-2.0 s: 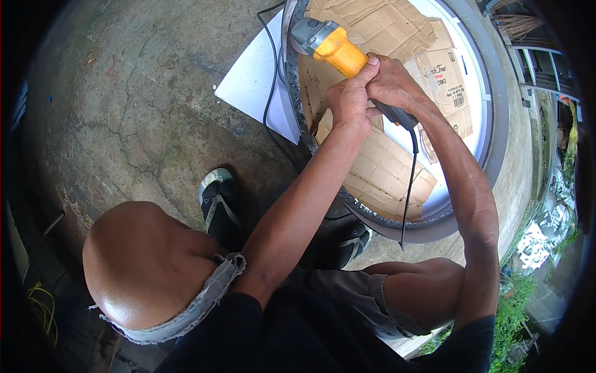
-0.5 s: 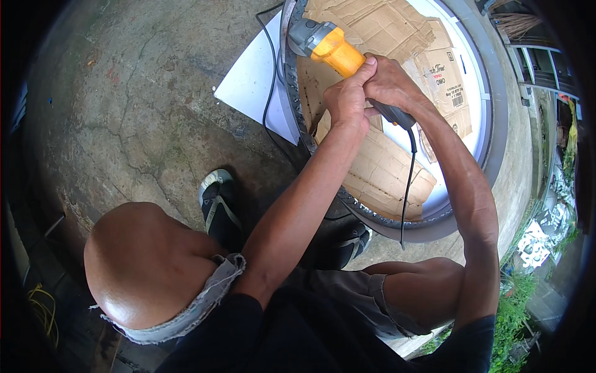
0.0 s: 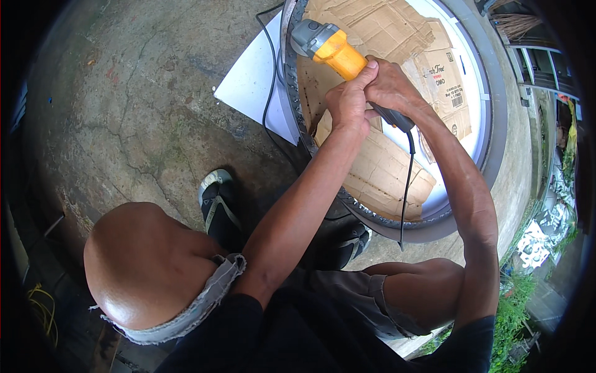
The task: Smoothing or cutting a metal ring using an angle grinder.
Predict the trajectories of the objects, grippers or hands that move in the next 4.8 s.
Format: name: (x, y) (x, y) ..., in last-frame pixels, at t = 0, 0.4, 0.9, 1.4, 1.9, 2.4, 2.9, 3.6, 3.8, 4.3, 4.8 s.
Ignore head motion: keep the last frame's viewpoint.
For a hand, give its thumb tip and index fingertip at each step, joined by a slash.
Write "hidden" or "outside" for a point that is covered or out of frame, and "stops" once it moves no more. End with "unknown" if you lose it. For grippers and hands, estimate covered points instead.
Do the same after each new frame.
left hand: (375, 64)/(371, 72) (375, 63)/(370, 71) (377, 62)/(371, 70) (377, 54)/(373, 64) (372, 52)/(371, 63) (372, 55)/(370, 64) (375, 55)/(372, 65) (372, 50)/(371, 64) stops
right hand: (366, 85)/(365, 76) (364, 86)/(365, 76) (366, 86)/(367, 76) (369, 82)/(369, 70) (366, 78)/(363, 66) (366, 78)/(364, 66) (368, 81)/(365, 69) (364, 75)/(365, 68) stops

